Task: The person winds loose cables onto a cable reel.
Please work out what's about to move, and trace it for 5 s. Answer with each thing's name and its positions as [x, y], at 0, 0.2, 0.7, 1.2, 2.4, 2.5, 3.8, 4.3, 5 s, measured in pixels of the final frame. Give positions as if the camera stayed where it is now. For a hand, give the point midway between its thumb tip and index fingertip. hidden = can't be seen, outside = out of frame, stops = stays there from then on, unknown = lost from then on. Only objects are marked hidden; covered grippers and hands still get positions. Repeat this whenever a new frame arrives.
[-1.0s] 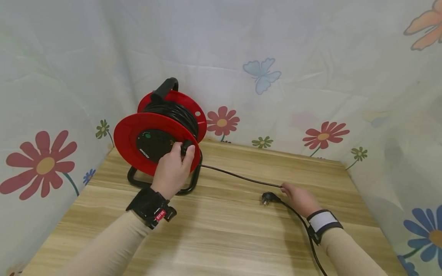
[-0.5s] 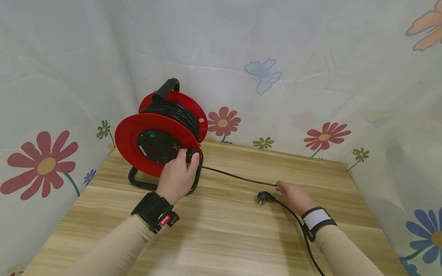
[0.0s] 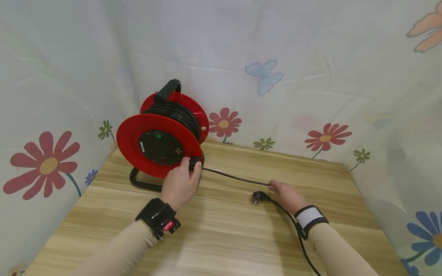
black power cable with plug: [267, 185] [264, 184] [257, 182] [248, 181] [270, 189] [282, 191] [297, 195] [290, 194] [282, 193]
left hand: [201, 166] [200, 169] [197, 175] [188, 179] [182, 183] [182, 183] [172, 185] [165, 184] [158, 177]
right hand: [271, 188] [268, 187] [260, 186] [251, 184] [273, 194] [286, 196] [301, 196] [293, 196] [285, 195]

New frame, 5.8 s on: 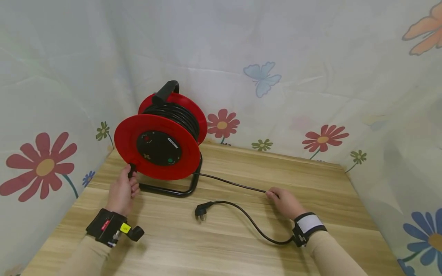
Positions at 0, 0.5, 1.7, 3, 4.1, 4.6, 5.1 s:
red cable reel: [161, 138] [161, 139] [162, 139] [171, 141] [176, 143] [173, 141] [172, 141]
black power cable with plug: [265, 192] [256, 190] [240, 188] [236, 241] [237, 237] [267, 191] [284, 193]
left hand: [139, 168] [130, 158] [130, 143] [152, 140] [164, 142] [150, 137] [144, 138]
right hand: [268, 193] [259, 191] [242, 190] [228, 190] [232, 192] [261, 192] [286, 196]

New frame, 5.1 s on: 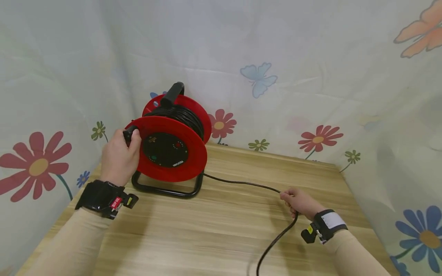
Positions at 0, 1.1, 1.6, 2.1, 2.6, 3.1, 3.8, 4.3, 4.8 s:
black power cable with plug: [280, 192] [265, 177] [259, 178] [255, 179] [252, 181] [249, 182] [242, 182] [235, 181] [231, 182]
left hand: [141, 137] [151, 131] [161, 133] [175, 137] [186, 142] [196, 149] [203, 159] [204, 168] [204, 174]
right hand: [282, 195] [289, 181] [280, 182] [270, 184] [264, 185] [257, 185] [247, 185] [239, 184] [236, 185]

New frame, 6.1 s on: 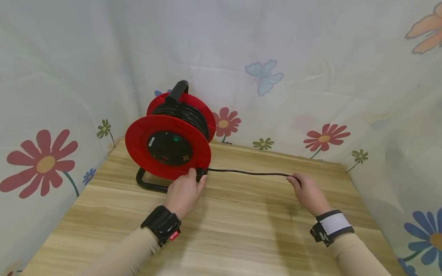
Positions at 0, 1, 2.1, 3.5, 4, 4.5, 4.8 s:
black power cable with plug: [259, 174] [255, 178] [244, 176] [232, 179] [227, 178] [222, 180] [220, 181]
left hand: [205, 178] [198, 180] [181, 184] [158, 180] [150, 172] [141, 163] [138, 159]
right hand: [289, 179] [291, 185] [272, 186] [249, 186] [241, 183] [232, 183] [228, 184]

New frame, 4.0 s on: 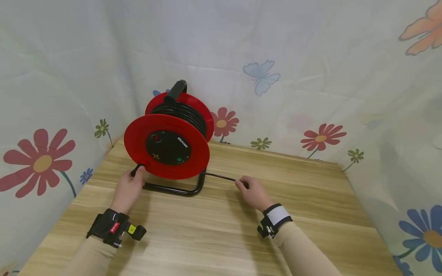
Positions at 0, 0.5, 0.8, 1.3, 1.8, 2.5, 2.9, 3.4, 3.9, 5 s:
black power cable with plug: [225, 178] [221, 180] [218, 180] [215, 179] [210, 179] [204, 176] [201, 176] hidden hidden hidden
left hand: [149, 172] [139, 162] [136, 159] [134, 149] [138, 138] [147, 132] [158, 130] [169, 133] [169, 133] [184, 137]
right hand: [239, 182] [230, 182] [226, 184] [218, 181] [210, 178] [205, 174] [204, 176] stops

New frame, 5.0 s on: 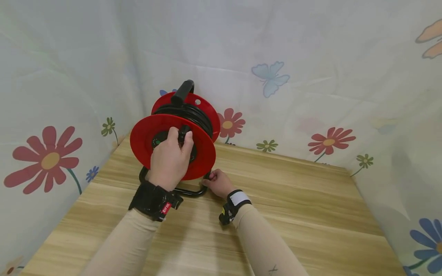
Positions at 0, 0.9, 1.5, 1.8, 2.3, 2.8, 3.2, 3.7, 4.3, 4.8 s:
left hand: [191, 138] [197, 142] [203, 147] [207, 151] [212, 160] [212, 167] [209, 175] [205, 179] [190, 185] [184, 185]

